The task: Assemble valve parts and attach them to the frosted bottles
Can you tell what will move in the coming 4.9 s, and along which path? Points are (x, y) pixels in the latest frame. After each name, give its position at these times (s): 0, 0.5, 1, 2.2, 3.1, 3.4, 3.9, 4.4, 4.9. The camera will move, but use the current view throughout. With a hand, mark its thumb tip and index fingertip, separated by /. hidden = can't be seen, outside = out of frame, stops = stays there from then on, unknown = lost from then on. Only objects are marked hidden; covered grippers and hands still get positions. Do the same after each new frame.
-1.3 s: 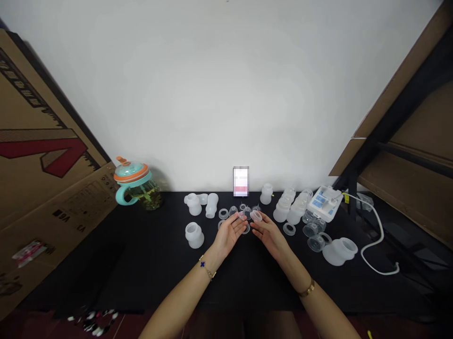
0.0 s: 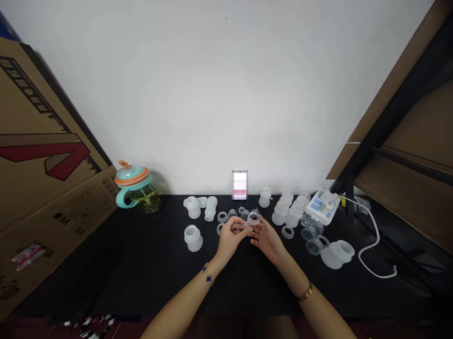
translucent screw collar ring: (253, 218) (250, 220) (248, 222) (245, 225) stops
left hand: (252, 229)/(245, 224) (251, 228)/(244, 223) (250, 227)/(244, 225) (247, 225)/(245, 226) (247, 227)/(244, 220) (247, 228)/(245, 220) (246, 227)/(245, 221) (244, 223)/(246, 218) (243, 221)/(245, 218)
right hand: (257, 215)/(250, 222) (254, 217)/(246, 224) (251, 219)/(245, 226) (249, 221)/(238, 232) (250, 221)/(238, 232) (250, 220)/(239, 231) (249, 221)/(239, 232) (251, 219)/(242, 229) (250, 220)/(240, 229)

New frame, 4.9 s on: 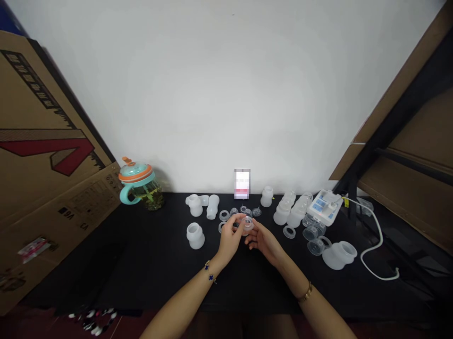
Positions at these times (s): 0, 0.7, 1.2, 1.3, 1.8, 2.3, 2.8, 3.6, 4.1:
left hand: (245, 220)/(247, 217) (247, 221)/(250, 217) (248, 222)/(252, 218) (248, 223)/(252, 218) (250, 223)/(253, 219) (252, 225)/(254, 220) (253, 229)/(252, 220) (253, 228)/(254, 226) (253, 228)/(254, 227)
right hand: (252, 219)/(242, 227) (253, 219)/(248, 224) stops

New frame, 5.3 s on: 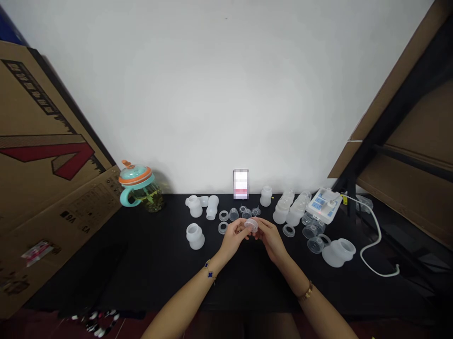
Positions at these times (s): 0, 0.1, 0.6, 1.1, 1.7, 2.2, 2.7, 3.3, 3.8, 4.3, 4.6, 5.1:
right hand: (254, 220)/(250, 220) (254, 220)/(250, 220) (254, 219)/(249, 219) (255, 219)/(250, 218) (257, 219)/(250, 219) (257, 219)/(250, 219) (257, 217)/(251, 215) (248, 225)/(245, 222) (248, 227)/(244, 225) (249, 226)/(248, 232) (249, 226)/(247, 231) (249, 226)/(246, 226)

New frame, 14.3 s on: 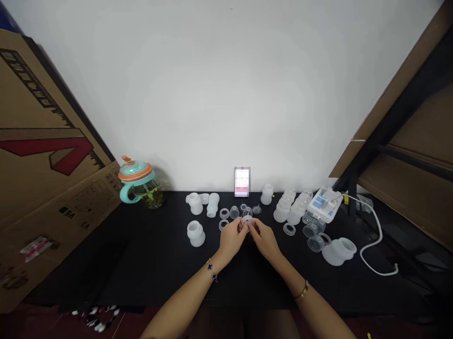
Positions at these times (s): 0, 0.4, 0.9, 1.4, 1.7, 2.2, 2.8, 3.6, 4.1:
left hand: (246, 223)/(244, 231) (247, 223)/(244, 231) (247, 224)/(242, 232) (247, 224)/(242, 231) (247, 224)/(242, 232) (247, 224)/(242, 232) (248, 221)/(244, 230) (243, 214)/(245, 221) (248, 219)/(248, 220)
right hand: (250, 223)/(248, 228) (250, 223)/(250, 230) (250, 223)/(251, 231) (250, 223)/(252, 233) (250, 223)/(252, 233) (250, 223)/(253, 233) (250, 221)/(248, 228) (254, 218)/(251, 216) (251, 222)/(250, 214)

